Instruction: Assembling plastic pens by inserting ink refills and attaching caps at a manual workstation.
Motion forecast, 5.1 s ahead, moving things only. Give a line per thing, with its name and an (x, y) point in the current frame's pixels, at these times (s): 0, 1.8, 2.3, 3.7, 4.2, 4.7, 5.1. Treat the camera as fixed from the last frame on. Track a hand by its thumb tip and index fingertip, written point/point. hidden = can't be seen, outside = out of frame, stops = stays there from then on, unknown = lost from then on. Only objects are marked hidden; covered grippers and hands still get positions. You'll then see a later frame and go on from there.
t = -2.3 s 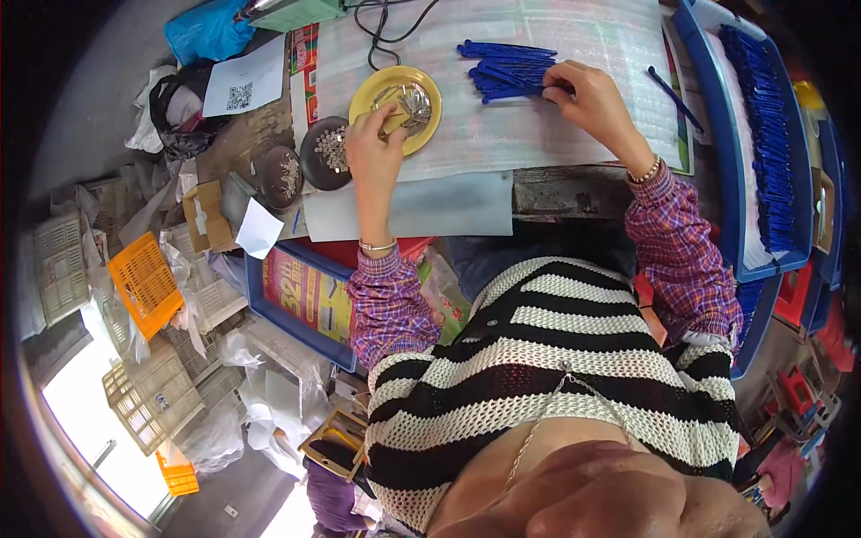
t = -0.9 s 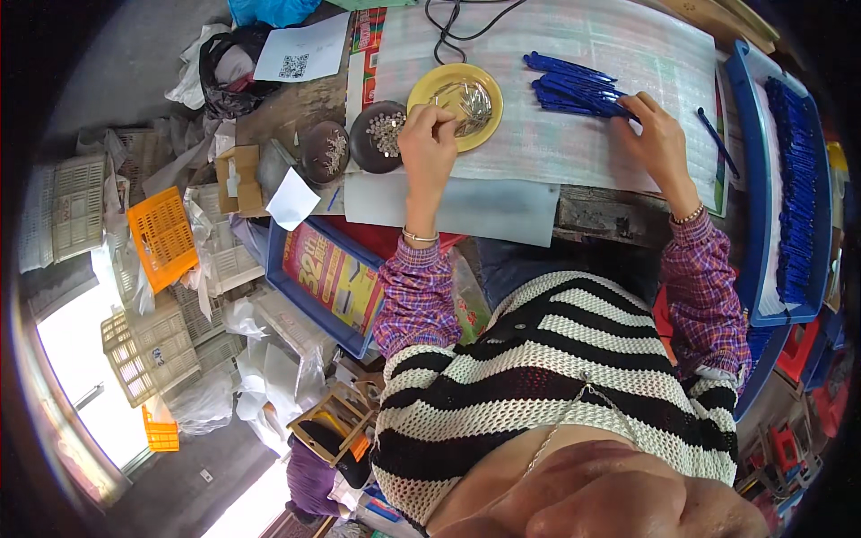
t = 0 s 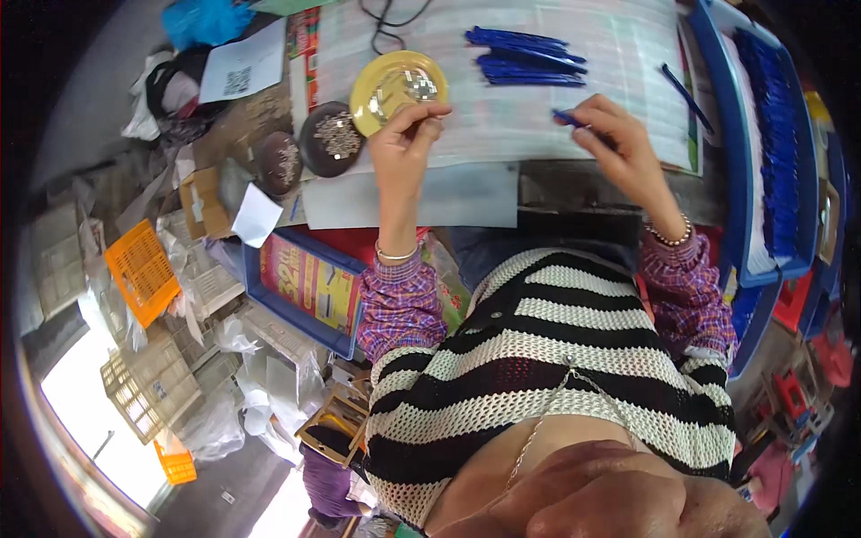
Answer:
blue plastic pen barrel: (576, 122) (551, 170) (552, 174) (556, 168) (556, 169) (536, 185) (536, 183)
thin silver metal insert: (443, 116) (527, 163) (523, 163) (530, 163) hidden hidden hidden
left hand: (439, 123)/(443, 109) (521, 162)/(519, 154) (516, 160)/(514, 152) (507, 155)/(526, 145) (351, 155)/(347, 140) (292, 164)/(287, 158) (288, 162)/(285, 161)
right hand: (580, 134)/(568, 118) (564, 176)/(555, 163) (562, 179)/(552, 165) (567, 174)/(553, 169) (567, 175)/(553, 170) (546, 190)/(536, 183) (545, 192)/(534, 181)

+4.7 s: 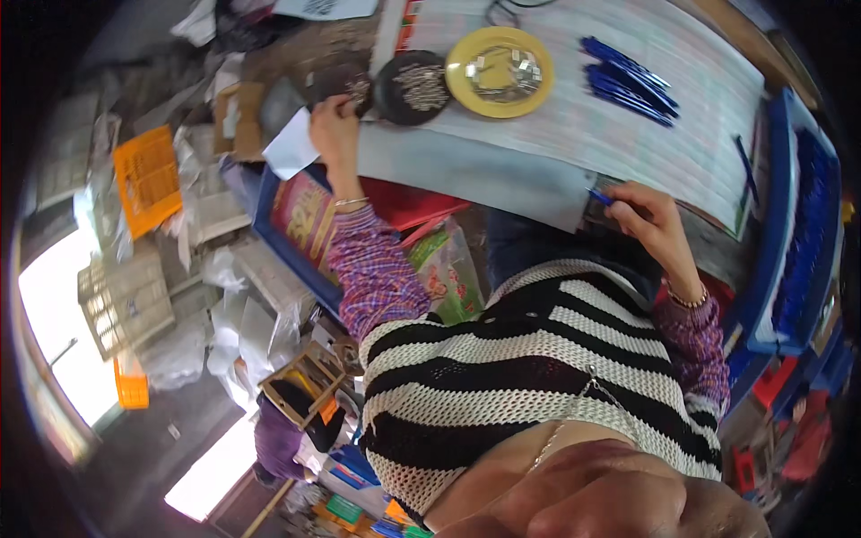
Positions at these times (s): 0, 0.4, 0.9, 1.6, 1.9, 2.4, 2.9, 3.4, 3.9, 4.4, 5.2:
blue plastic pen barrel: (604, 199) (605, 196) (604, 207) (603, 220) (602, 218) (598, 216) (657, 264) (700, 308) (705, 341) (704, 347) (703, 353)
left hand: (348, 103)/(344, 96) (347, 100)/(343, 98) (433, 102)/(433, 95) (583, 202)/(594, 202) (582, 205)/(591, 203) (584, 207)/(595, 204) (603, 205)/(620, 203) (697, 288)/(707, 301) (705, 330)/(710, 339) (700, 337)/(706, 344) (698, 343)/(709, 344)
right hand: (613, 206)/(604, 197) (612, 208)/(602, 195) (606, 221)/(605, 203) (612, 230)/(609, 214) (612, 228)/(610, 212) (612, 227)/(611, 213) (636, 231)/(639, 216) (695, 324)/(706, 317) (699, 350)/(706, 345) (698, 357)/(701, 356) (695, 379)/(695, 380)

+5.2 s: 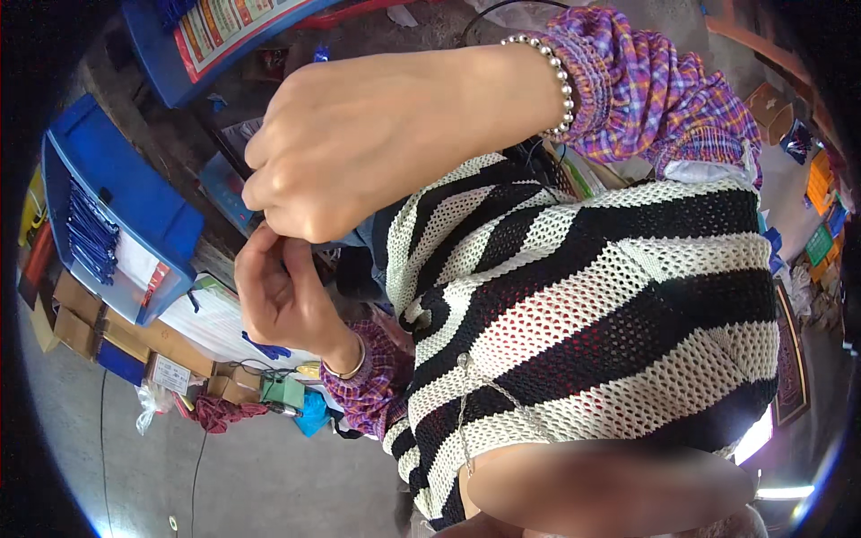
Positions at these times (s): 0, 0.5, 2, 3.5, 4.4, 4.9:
blue plastic pen barrel: (284, 248) (287, 247) (307, 357) (343, 355) (363, 359) (371, 350)
left hand: (290, 234)/(266, 233) (297, 262)/(277, 248) (306, 356)/(300, 357) (343, 359)/(336, 351) (369, 361)/(363, 357) (377, 351)/(370, 350)
right hand: (317, 199)/(320, 183) (306, 212)/(304, 197) (324, 311)/(313, 327) (374, 314)/(366, 321) (337, 372)/(338, 379) (348, 363)/(352, 365)

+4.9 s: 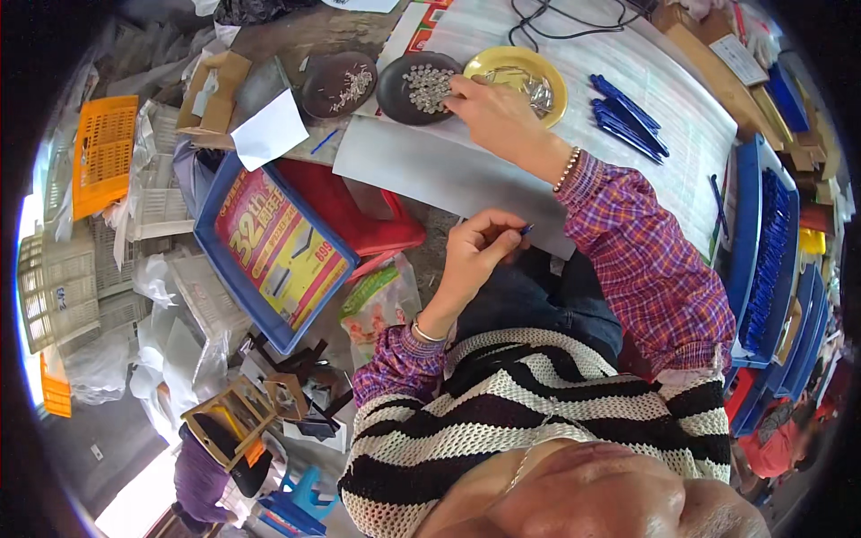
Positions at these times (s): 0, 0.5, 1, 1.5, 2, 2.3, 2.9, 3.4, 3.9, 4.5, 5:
blue plastic pen barrel: (525, 230) (521, 223) (569, 225) (605, 243) (612, 249) stops
small silver metal cap: hidden hidden (574, 236) (611, 244) (617, 248) (619, 248) (624, 248) (627, 247) hidden hidden (623, 249)
left hand: (516, 234)/(521, 223) (512, 228)/(514, 217) (560, 232)/(566, 218) (593, 247)/(602, 237) (606, 251)/(610, 242) (612, 256)/(616, 243) stops
right hand: (472, 113)/(453, 106) (468, 105)/(461, 103) (588, 238)/(580, 232) (617, 249)/(611, 231) (620, 256)/(620, 240) (623, 258)/(627, 245) (626, 257)/(630, 244) (627, 256)/(630, 240) (629, 256)/(620, 244) (631, 252)/(617, 249) (624, 255)/(620, 251)

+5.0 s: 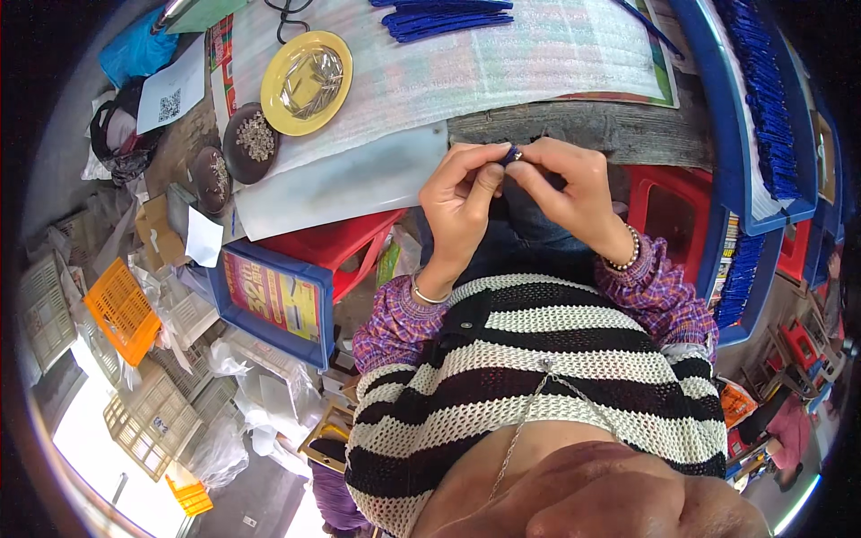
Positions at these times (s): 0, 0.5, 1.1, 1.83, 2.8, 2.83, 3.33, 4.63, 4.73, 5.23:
blue plastic pen barrel: (511, 156) (522, 159) (512, 159) (499, 158) (737, 223) (761, 241) hidden hidden hidden hidden
left hand: (500, 166)/(504, 150) (512, 170)/(514, 155) (318, 204)/(319, 198) (481, 162)/(491, 152) (536, 178)/(548, 154) (532, 177)/(545, 154) (527, 178)/(544, 166) (542, 204)/(555, 189) (535, 209)/(547, 192) (504, 240)/(514, 227)
right hand: (522, 160)/(517, 156) (539, 148)/(538, 129) (557, 145)/(547, 143) (529, 169)/(519, 156) (733, 233)/(723, 213) (762, 248)/(755, 228) (747, 252)/(749, 249) (804, 204)/(805, 190) (811, 210)/(812, 195) (821, 242)/(833, 215)

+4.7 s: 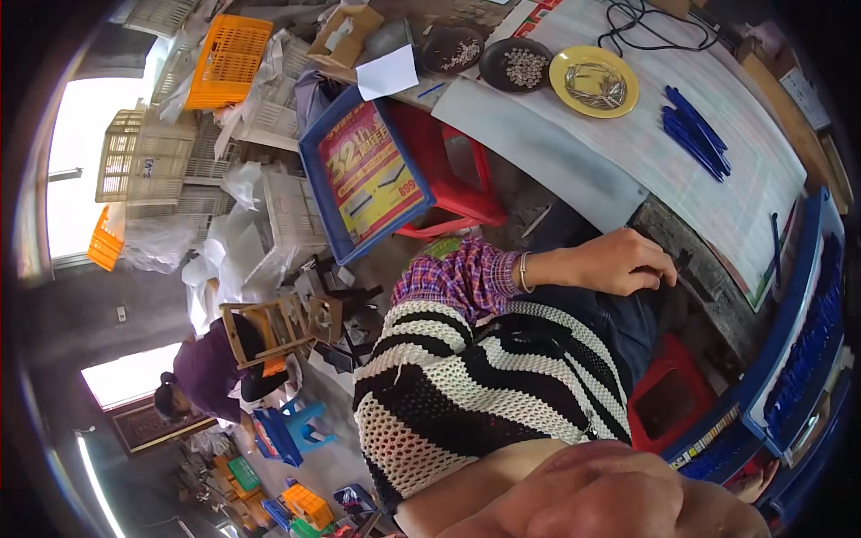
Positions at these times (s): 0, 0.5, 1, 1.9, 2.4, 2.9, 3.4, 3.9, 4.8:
blue plastic pen barrel: hidden hidden hidden (698, 161) (755, 236) (728, 255) (705, 266) (673, 271) (671, 280)
thin silver metal insert: hidden hidden hidden hidden hidden (610, 98) (647, 161) (674, 249) (678, 250)
left hand: (656, 288)/(671, 284) (630, 287)/(645, 284) (633, 280)/(647, 278) (648, 264)/(661, 262) (607, 93)/(613, 82) (599, 94)/(600, 90) (644, 156)/(649, 151) (674, 243)/(676, 238) (685, 237)/(687, 243)
right hand: (777, 457)/(784, 449) (781, 461)/(800, 450) (767, 382)/(782, 360) (725, 168)/(729, 162) (763, 247)/(767, 236) (724, 262)/(726, 248) (703, 283)/(710, 260) (679, 282)/(673, 271) (680, 280)/(659, 275)

